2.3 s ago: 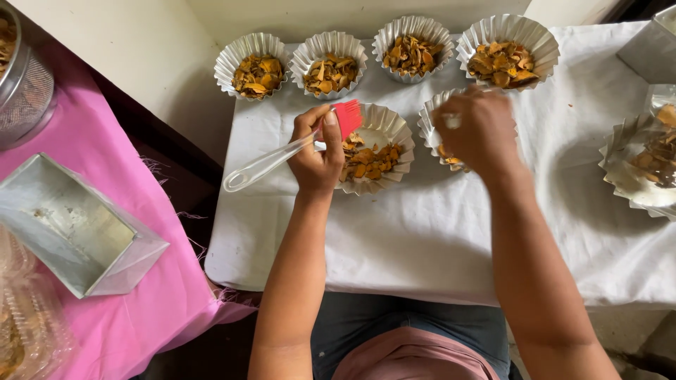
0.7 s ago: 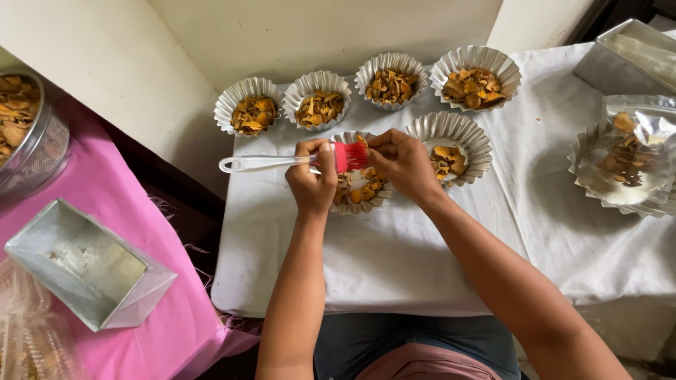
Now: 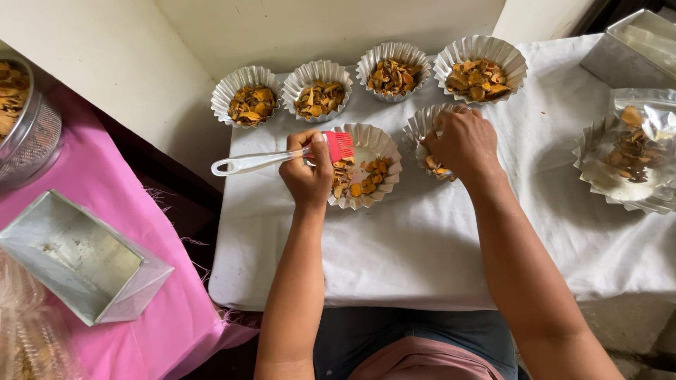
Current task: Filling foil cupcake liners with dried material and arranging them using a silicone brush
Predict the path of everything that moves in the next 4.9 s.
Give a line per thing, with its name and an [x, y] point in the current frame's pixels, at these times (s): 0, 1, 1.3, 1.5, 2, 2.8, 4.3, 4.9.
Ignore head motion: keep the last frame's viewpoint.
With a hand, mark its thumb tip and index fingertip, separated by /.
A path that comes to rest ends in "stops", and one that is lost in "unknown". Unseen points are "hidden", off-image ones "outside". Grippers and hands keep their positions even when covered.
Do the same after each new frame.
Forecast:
pinch of dried orange slices: hidden hidden hidden hidden [371, 151] [420, 118] hidden hidden
right hand: [431, 135]/[436, 132] [357, 187]/[362, 173] [363, 202]/[377, 186] [369, 194]/[375, 189] [366, 155]/[367, 145] [423, 125]/[420, 119] [375, 160]/[368, 155] [373, 160]/[372, 151]

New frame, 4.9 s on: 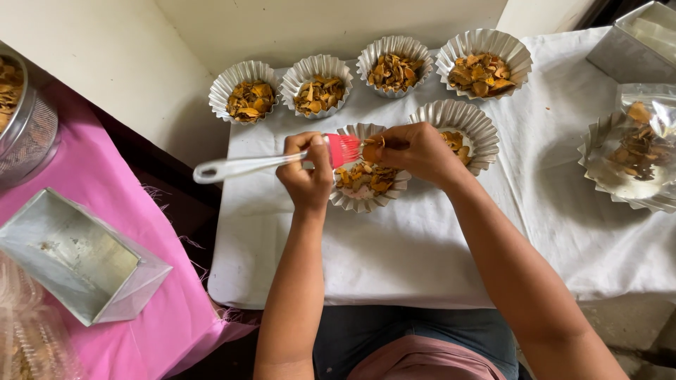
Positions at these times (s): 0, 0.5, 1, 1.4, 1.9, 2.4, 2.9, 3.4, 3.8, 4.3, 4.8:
red silicone brush with clear handle: [280, 160] [299, 174] [290, 157] [286, 156] [286, 156] [281, 175] [292, 163] [287, 152] [344, 154] [274, 157] [281, 156]
large dried orange slice: [372, 151] [379, 147] [446, 127] stops
pinch of dried orange slices: hidden hidden hidden hidden hidden [369, 134] [370, 132] [447, 134] hidden hidden hidden
left hand: [317, 140]/[322, 140] [337, 147]/[340, 146] [322, 136]/[325, 137] [318, 134]/[320, 134] [319, 135]/[320, 134] [314, 146]/[316, 139] [329, 140]/[333, 144] [324, 138]/[327, 142] [373, 158]/[371, 155] [309, 132]/[312, 131] [316, 132]/[318, 132]
right hand: [371, 157]/[371, 147] [370, 156]/[370, 146] [451, 134]/[447, 124] [369, 180]/[365, 160] [363, 179]/[366, 175] [373, 140]/[371, 136] [374, 136]/[372, 131] [450, 140]/[454, 129] [420, 133]/[423, 122] [361, 190]/[365, 166] [369, 175]/[372, 169]

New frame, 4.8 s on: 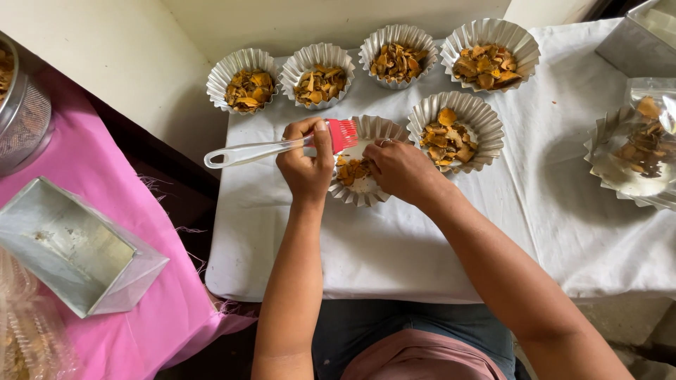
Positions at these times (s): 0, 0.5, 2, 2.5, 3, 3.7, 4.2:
pinch of dried orange slices: hidden hidden hidden hidden [367, 164] [368, 154] [378, 130]
left hand: [319, 123]/[321, 123] [304, 124]/[309, 122] [311, 123]/[314, 126] [306, 123]/[311, 125] [307, 123]/[312, 126] [308, 125]/[312, 128] [324, 128]/[328, 127]
right hand: [371, 168]/[374, 162] [379, 140]/[378, 130] [382, 144]/[377, 131] [371, 167]/[376, 165] [372, 173]/[376, 165] [377, 152]/[373, 149] [380, 135]/[379, 132]

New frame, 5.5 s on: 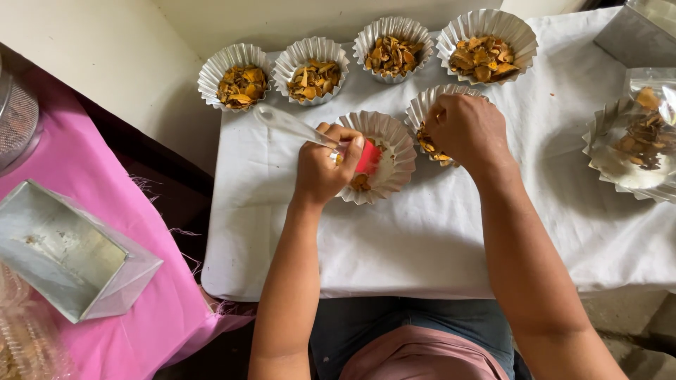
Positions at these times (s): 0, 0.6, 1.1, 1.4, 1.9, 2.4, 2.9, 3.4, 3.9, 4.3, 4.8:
red silicone brush with clear handle: [322, 137] [264, 141] [265, 142] [266, 142] [266, 143] [279, 147] [265, 150] [328, 135] [302, 129] [246, 139] [249, 138]
pinch of dried orange slices: hidden hidden [355, 165] [354, 167] [358, 159] [372, 118] [376, 109] hidden hidden hidden hidden
left hand: [360, 139]/[359, 144] [306, 122]/[311, 124] [305, 120]/[310, 124] [305, 120]/[310, 125] [305, 122]/[310, 125] [315, 124]/[321, 124] [305, 126]/[309, 125] [362, 137]/[359, 136] [342, 135]/[340, 139] [285, 118]/[291, 119] [289, 118]/[295, 123]
right hand: [440, 121]/[438, 122] [364, 156]/[365, 138] [355, 170]/[357, 162] [357, 169]/[360, 163] [363, 160]/[360, 150] [373, 123]/[368, 119] [380, 117]/[375, 109] [447, 124]/[444, 120] [415, 112]/[416, 110] [358, 168]/[340, 165] [345, 177]/[334, 164]

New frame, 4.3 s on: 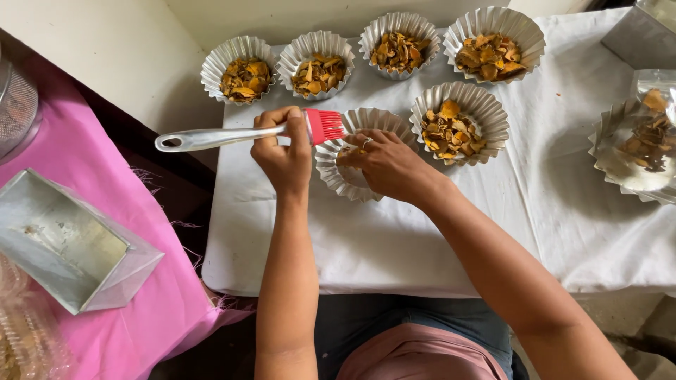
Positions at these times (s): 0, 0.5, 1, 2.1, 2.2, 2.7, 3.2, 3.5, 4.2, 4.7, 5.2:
red silicone brush with clear handle: [251, 133] [254, 132] [256, 132] [256, 131] [256, 131] [265, 140] [288, 139] [316, 130] [322, 126] [266, 121] [250, 124]
pinch of dried orange crumbs: hidden hidden [359, 161] [362, 163] [363, 164] [376, 123] [381, 126] hidden hidden hidden hidden
pinch of dried orange crumbs: hidden hidden hidden hidden hidden hidden hidden hidden [365, 151] [365, 151] [355, 160]
left hand: [292, 113]/[297, 114] [296, 113]/[301, 118] [298, 112]/[303, 117] [298, 113]/[303, 118] [298, 113]/[303, 120] [310, 118]/[317, 119] [331, 119]/[333, 119] [361, 136]/[361, 138] [351, 143]/[347, 144] [311, 114]/[314, 118] [293, 108]/[298, 112]
right hand: [363, 165]/[344, 162] [349, 174]/[338, 161] [365, 162]/[363, 157] [373, 160]/[373, 162] [378, 159]/[376, 160] [381, 120]/[379, 115] [384, 122]/[382, 116] [430, 105]/[430, 98] [422, 112]/[426, 109] [370, 153]/[372, 146] [353, 180]/[352, 154]

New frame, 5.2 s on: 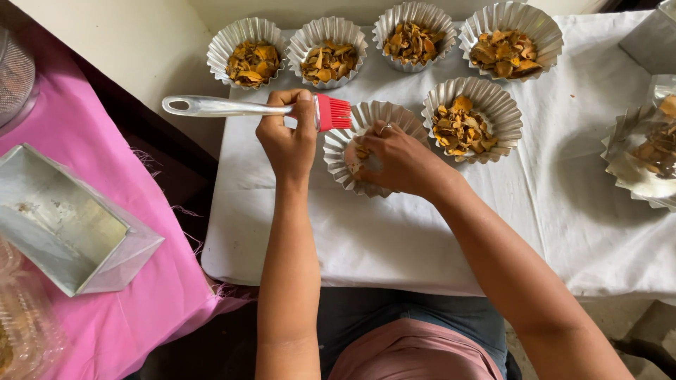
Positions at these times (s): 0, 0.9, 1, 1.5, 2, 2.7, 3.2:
red silicone brush with clear handle: [259, 110] [265, 108] [266, 109] [294, 117] [298, 108] [260, 110] [266, 108]
pinch of dried orange crumbs: [362, 153] [370, 153] [371, 152] [388, 121] hidden hidden hidden
left hand: [304, 96]/[308, 100] [311, 97]/[313, 100] [311, 97]/[316, 102] [338, 104]/[340, 109] [342, 108]/[344, 113] [306, 96]/[309, 100] [304, 94]/[306, 95]
right hand: [359, 173]/[359, 146] [376, 158]/[375, 155] [375, 158]/[377, 155] [391, 119]/[390, 118] [462, 109]/[458, 106] [383, 138]/[381, 127] [350, 157]/[348, 143]

